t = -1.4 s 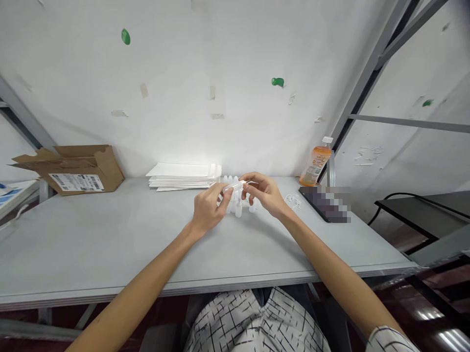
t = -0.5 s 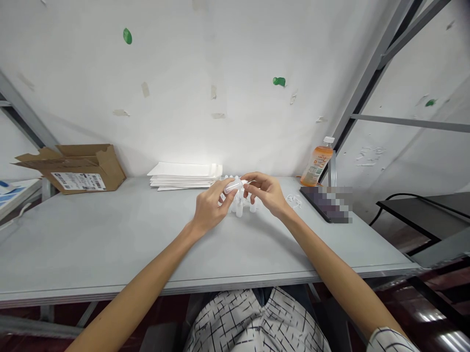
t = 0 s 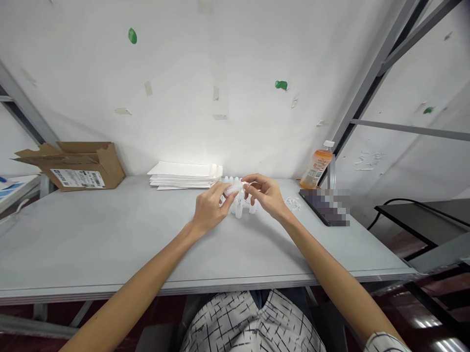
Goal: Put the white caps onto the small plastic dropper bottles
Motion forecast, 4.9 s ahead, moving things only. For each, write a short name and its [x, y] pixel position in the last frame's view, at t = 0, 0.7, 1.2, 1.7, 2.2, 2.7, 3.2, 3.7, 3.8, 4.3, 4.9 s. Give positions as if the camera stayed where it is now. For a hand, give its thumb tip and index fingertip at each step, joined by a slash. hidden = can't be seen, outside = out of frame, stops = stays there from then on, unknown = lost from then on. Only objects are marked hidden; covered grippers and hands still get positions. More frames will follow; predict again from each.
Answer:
small translucent dropper bottle: [233, 189] [233, 188] [233, 189] [234, 190] [234, 191] [236, 195] [238, 197] [239, 196] stops
white needle-tip cap: [244, 185] [287, 181] [285, 207] [284, 208] [283, 208] hidden hidden hidden hidden hidden hidden
left hand: [235, 191]/[233, 190] [233, 191]/[232, 188] [234, 192]/[233, 189] [234, 192]/[234, 189] [235, 194]/[235, 191] [237, 197]/[239, 191] [238, 199]/[241, 194] [238, 198]/[241, 193] stops
right hand: [243, 185]/[242, 184] [286, 180]/[285, 182] [284, 214]/[291, 211] [285, 213]/[287, 208] [282, 185]/[289, 193] [244, 194]/[237, 191] [248, 198]/[241, 197] [252, 197]/[242, 196] [250, 197]/[242, 196] [249, 198]/[242, 197] [253, 194]/[243, 194]

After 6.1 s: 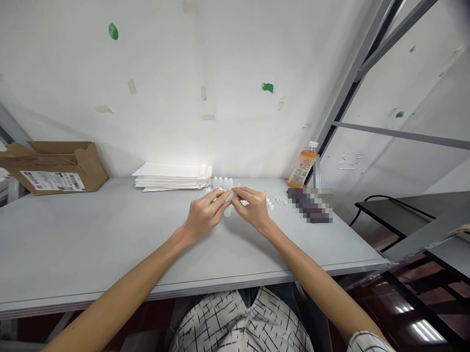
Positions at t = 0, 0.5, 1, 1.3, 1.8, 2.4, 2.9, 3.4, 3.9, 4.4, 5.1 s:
small translucent dropper bottle: [229, 197] [230, 196] [229, 196] [229, 193] [227, 192] [227, 193] [210, 181] [218, 185] [217, 187] [207, 182] [239, 179]
thin translucent cap tether: hidden hidden hidden hidden [236, 189] [240, 186] [284, 166] [282, 199] hidden hidden hidden
left hand: [228, 200]/[232, 194] [227, 200]/[233, 192] [228, 199]/[233, 192] [226, 198]/[231, 191] [226, 196]/[227, 188] [228, 197]/[230, 189] [213, 185]/[215, 182] [218, 190]/[219, 183] [220, 191]/[221, 184] [214, 183]/[213, 176] [197, 174]/[200, 169]
right hand: [239, 195]/[230, 197] [240, 194]/[231, 196] [241, 194]/[230, 194] [241, 193]/[231, 192] [238, 191]/[232, 190] [241, 186]/[240, 195] [285, 167]/[278, 172] [284, 197]/[283, 198] [257, 177]/[256, 183] [216, 174]/[217, 175] [244, 171]/[242, 172]

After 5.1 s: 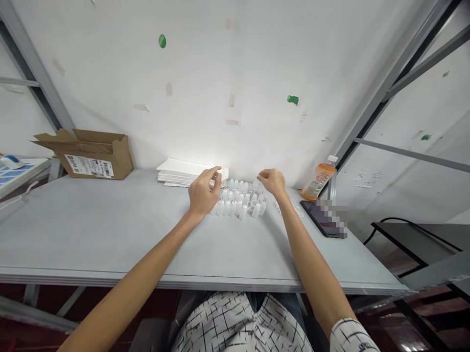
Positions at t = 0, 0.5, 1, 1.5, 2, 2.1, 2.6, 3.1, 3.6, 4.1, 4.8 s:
small translucent dropper bottle: [256, 210] [256, 210] [256, 210] [256, 210] [256, 210] [256, 210] [272, 205] [254, 194] [239, 196] stops
white needle-tip cap: hidden hidden hidden [258, 205] [258, 205] [258, 205] [276, 198] [263, 190] [245, 194] [247, 190] [243, 191]
left hand: [220, 175]/[222, 170] [222, 178]/[226, 178] [223, 179]/[227, 182] [224, 180]/[228, 183] [231, 188]/[235, 190] [232, 188]/[236, 191] [235, 190]/[238, 193] [247, 199]/[245, 192] [242, 196]/[245, 190] [241, 195]/[246, 183] [241, 194]/[239, 190]
right hand: [260, 177]/[258, 177] [255, 184]/[252, 183] [253, 185]/[251, 184] [262, 178]/[259, 179] [260, 196]/[276, 203] [260, 197]/[274, 203] [277, 193]/[284, 200] [263, 182]/[269, 195] [247, 189]/[251, 200] [251, 193]/[252, 201] [249, 191]/[243, 191]

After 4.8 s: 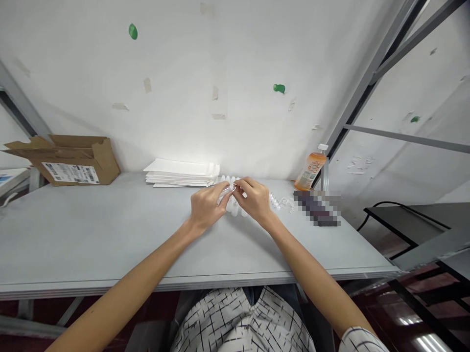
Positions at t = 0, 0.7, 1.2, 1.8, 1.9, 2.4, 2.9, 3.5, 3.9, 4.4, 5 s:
right hand: [239, 186]/[234, 187] [243, 186]/[237, 186] [234, 186]/[230, 182] [232, 189]/[233, 185] [233, 190]/[234, 186] [236, 182]/[235, 188] [235, 183]/[237, 192] [235, 183]/[239, 193] [234, 180]/[240, 194] [236, 178]/[249, 195] [238, 177]/[243, 192]

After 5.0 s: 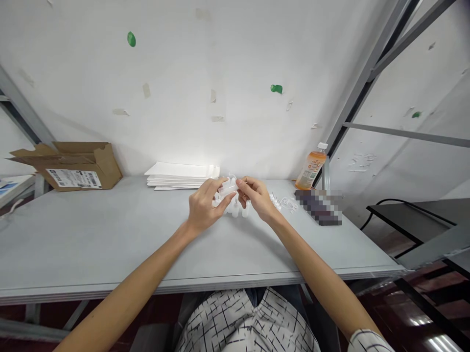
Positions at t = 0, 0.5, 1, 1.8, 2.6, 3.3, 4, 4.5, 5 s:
right hand: [236, 179]/[243, 192] [237, 178]/[245, 193] [237, 178]/[247, 194] [237, 178]/[245, 194] [234, 182]/[243, 197] [235, 181]/[243, 197] [230, 185]/[240, 199] stops

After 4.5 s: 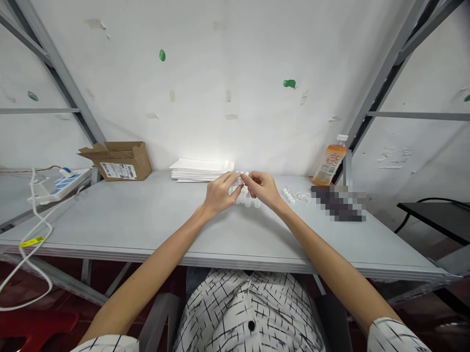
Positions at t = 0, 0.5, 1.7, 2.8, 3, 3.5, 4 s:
white needle-tip cap: [242, 180] [243, 178] [240, 180] [286, 182] [280, 186] [278, 189] hidden
right hand: [241, 174]/[250, 188] [241, 174]/[246, 184] [241, 182]/[238, 179] [286, 185]/[284, 183] [282, 188]/[280, 187] [280, 187]/[278, 186] [248, 168]/[248, 173]

